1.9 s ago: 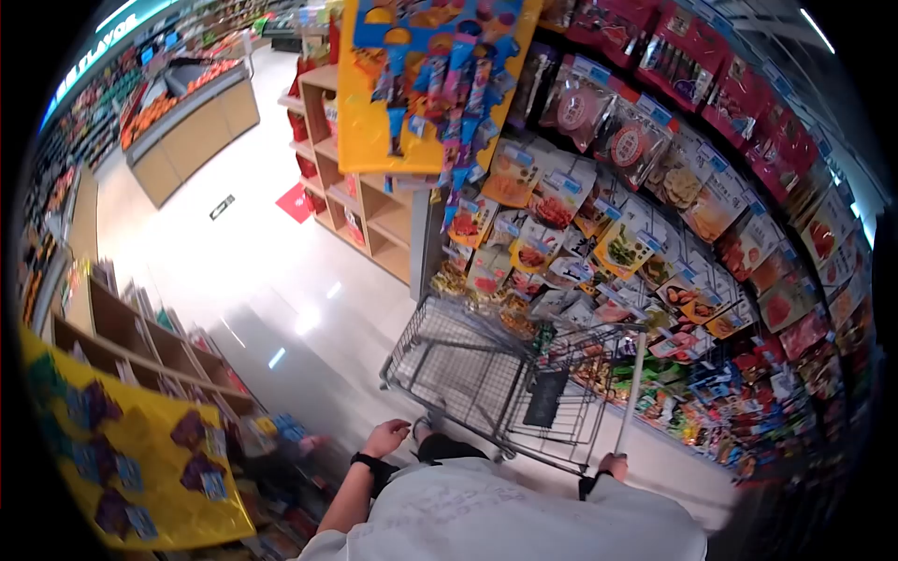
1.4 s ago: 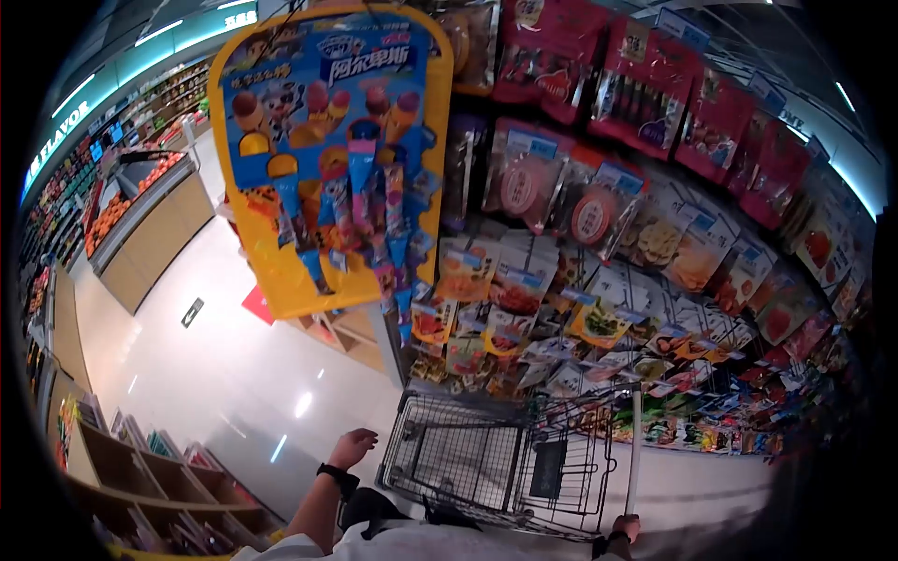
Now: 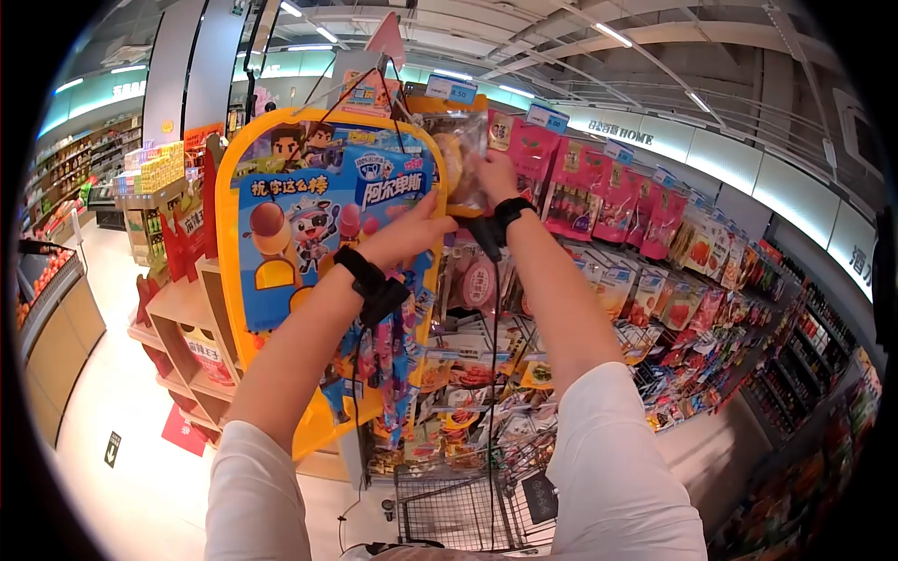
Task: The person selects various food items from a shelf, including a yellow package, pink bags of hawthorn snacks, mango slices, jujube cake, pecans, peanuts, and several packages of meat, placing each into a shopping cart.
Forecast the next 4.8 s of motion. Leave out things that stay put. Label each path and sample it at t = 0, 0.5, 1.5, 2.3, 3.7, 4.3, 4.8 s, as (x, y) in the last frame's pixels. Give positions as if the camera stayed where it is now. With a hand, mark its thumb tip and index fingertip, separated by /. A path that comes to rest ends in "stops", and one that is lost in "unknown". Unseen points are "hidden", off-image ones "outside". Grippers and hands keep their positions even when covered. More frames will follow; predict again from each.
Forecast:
yellow-edged clear snack package: (455, 157) (503, 175) (502, 517) (509, 527) stops
yellow-edged clear snack package: hidden hidden hidden hidden (453, 152) (453, 154) (528, 166)
left hand: (451, 217)/(434, 188) (465, 217)/(461, 193) (494, 512)/(491, 506) (503, 523)/(499, 513) (419, 372)/(426, 369) (414, 349)/(421, 345) (495, 190)/(489, 185)
right hand: (470, 148)/(472, 158) (541, 151)/(531, 160) (541, 526)/(542, 524) (538, 528)/(542, 526) (518, 179)/(512, 167) (467, 136)/(475, 145) (553, 136)/(545, 146)

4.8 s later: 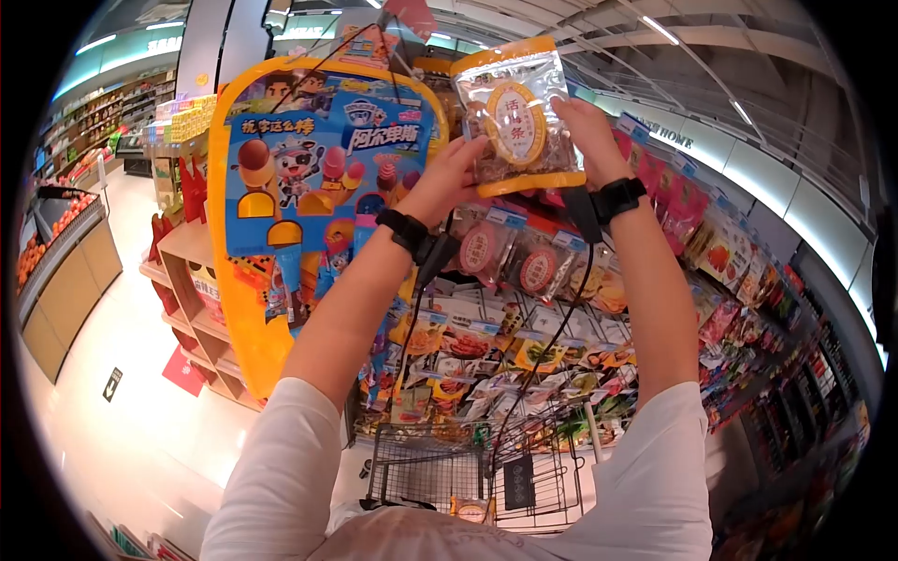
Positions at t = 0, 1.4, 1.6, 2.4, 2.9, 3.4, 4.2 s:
yellow-edged clear snack package: (516, 119) (479, 515) (474, 517) stops
left hand: (482, 142)/(482, 140) (471, 504)/(472, 502) (467, 507)/(464, 502) (449, 464)/(444, 457) (435, 373)/(438, 368) (483, 252)/(490, 248) (467, 253)/(475, 249)
right hand: (553, 95)/(546, 106) (526, 516)/(530, 510) (521, 518)/(525, 513) (514, 523)/(515, 526) (546, 507)/(547, 502) (536, 172)/(549, 155) (547, 134)/(543, 132)

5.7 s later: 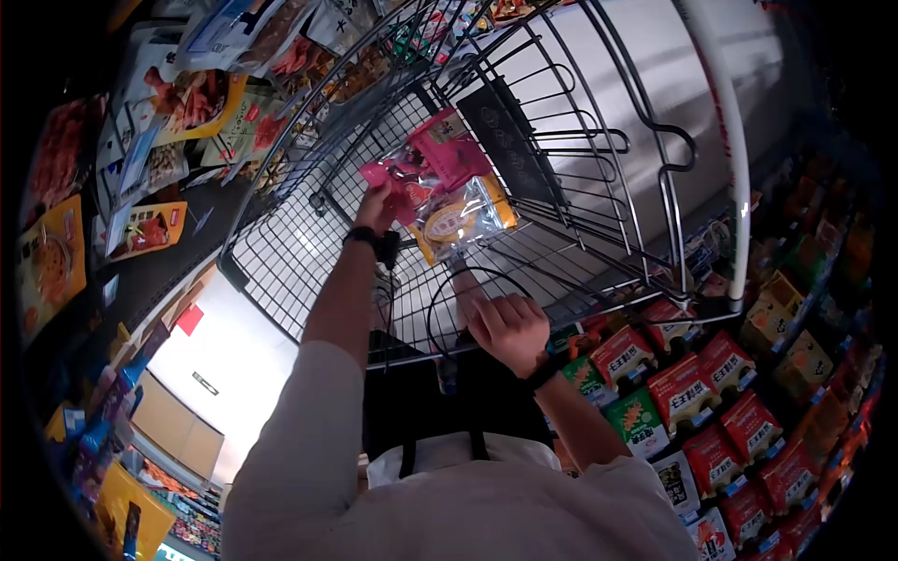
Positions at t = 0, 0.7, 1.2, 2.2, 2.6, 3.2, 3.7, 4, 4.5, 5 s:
pink hawthorn bag with red label: (425, 165) (440, 147) stops
pink hawthorn bag with red label: hidden hidden hidden hidden hidden (396, 260) (436, 161) (445, 164) (468, 182) (463, 177)
left hand: (386, 175)/(392, 174) (364, 250)/(360, 251) (119, 459)/(114, 447) unknown
right hand: (484, 307)/(484, 300) (480, 305)/(489, 302) (387, 382)/(386, 354) unknown

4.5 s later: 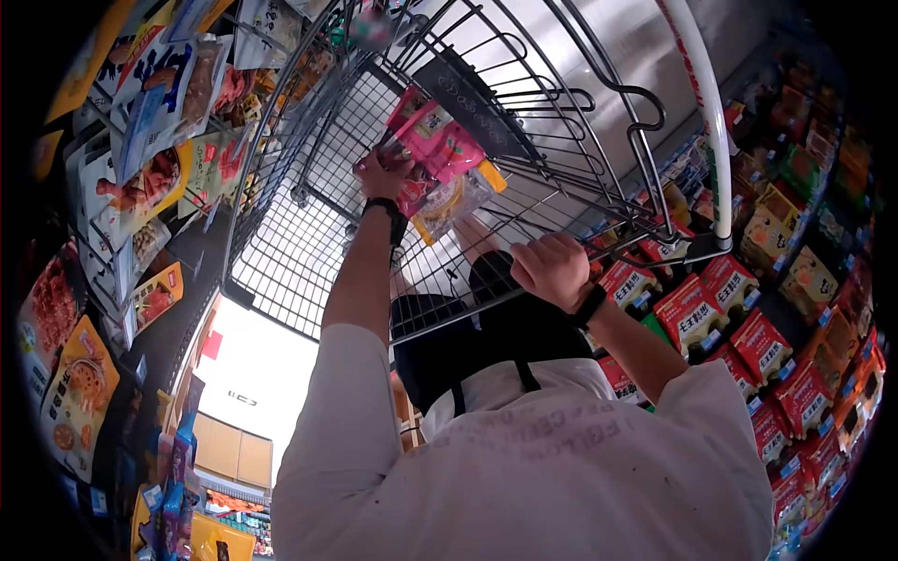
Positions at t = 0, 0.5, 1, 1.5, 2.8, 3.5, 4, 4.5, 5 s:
pink hawthorn bag with red label: (432, 157) (425, 155) (420, 155) (453, 145) stops
left hand: (410, 160)/(374, 142) (386, 168)/(370, 174) (470, 197)/(467, 195) (422, 137)/(407, 122) (204, 519)/(197, 514) unknown
right hand: (521, 253)/(521, 246) (528, 251)/(527, 246) (523, 254)/(524, 242) (528, 248)/(533, 243) (490, 317)/(487, 306) unknown

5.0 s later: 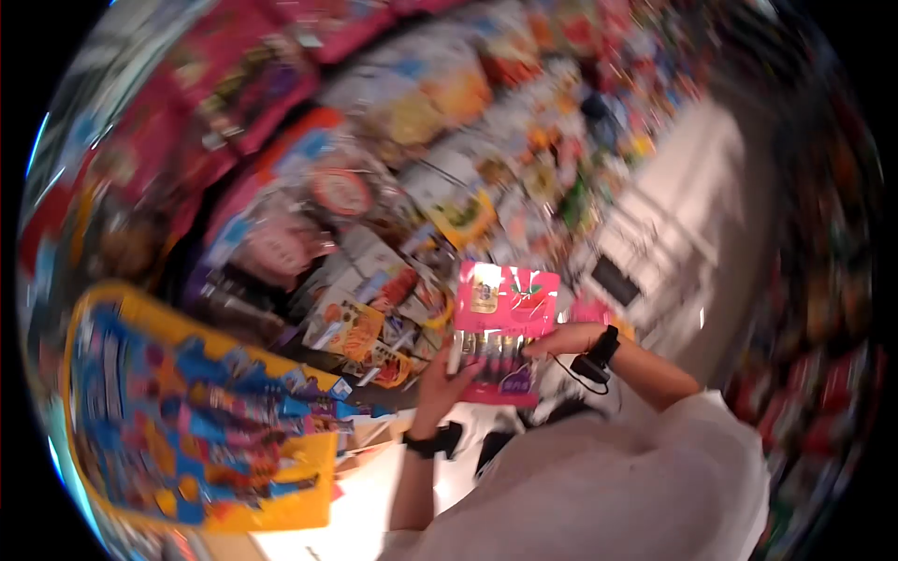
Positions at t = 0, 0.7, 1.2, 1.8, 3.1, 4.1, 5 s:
pink hawthorn roll bag with purple label: (502, 334) (574, 300) (566, 296) (568, 287) (568, 287) (568, 287) hidden
pink hawthorn roll bag with purple label: (246, 77) hidden hidden hidden (238, 72) (275, 40) (577, 276)
left hand: (477, 363)/(468, 346) (508, 380)/(498, 364) (520, 392)/(506, 378) (498, 378)/(497, 370) (200, 214)/(196, 183) (275, 232)/(297, 206) (541, 312)/(538, 312)
right hand: (526, 349)/(517, 344) (565, 305)/(566, 306) (563, 304)/(566, 308) (577, 319)/(577, 322) (254, 95)/(275, 80) (296, 45)/(306, 22) (580, 291)/(580, 292)

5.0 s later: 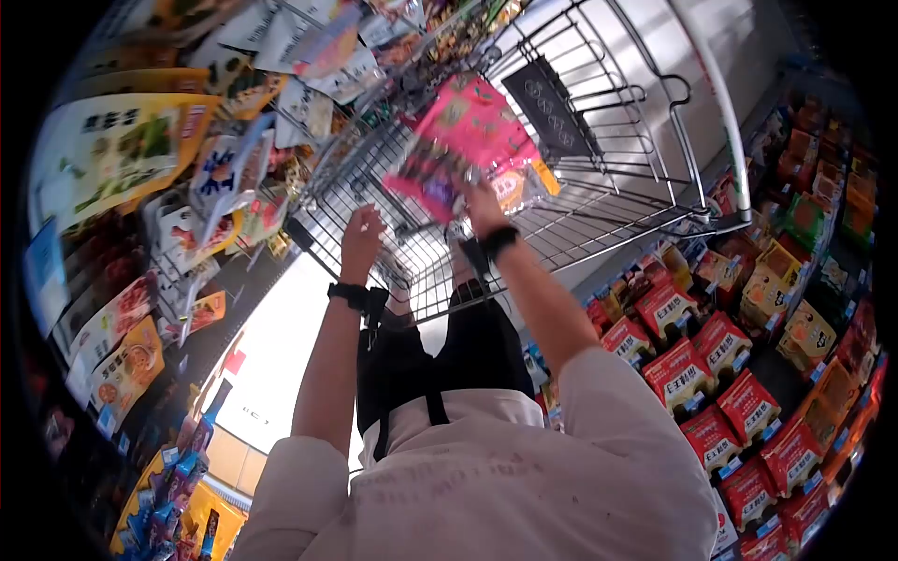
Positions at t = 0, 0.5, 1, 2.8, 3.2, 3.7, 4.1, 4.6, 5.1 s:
pink hawthorn roll bag with purple label: (452, 147) (454, 117) stops
left hand: (376, 214)/(375, 205) (392, 279)/(395, 272) (284, 352)/(286, 339) (164, 560)/(162, 554) unknown
right hand: (455, 173)/(455, 168) (457, 134)/(457, 139) (473, 216)/(474, 212) unknown

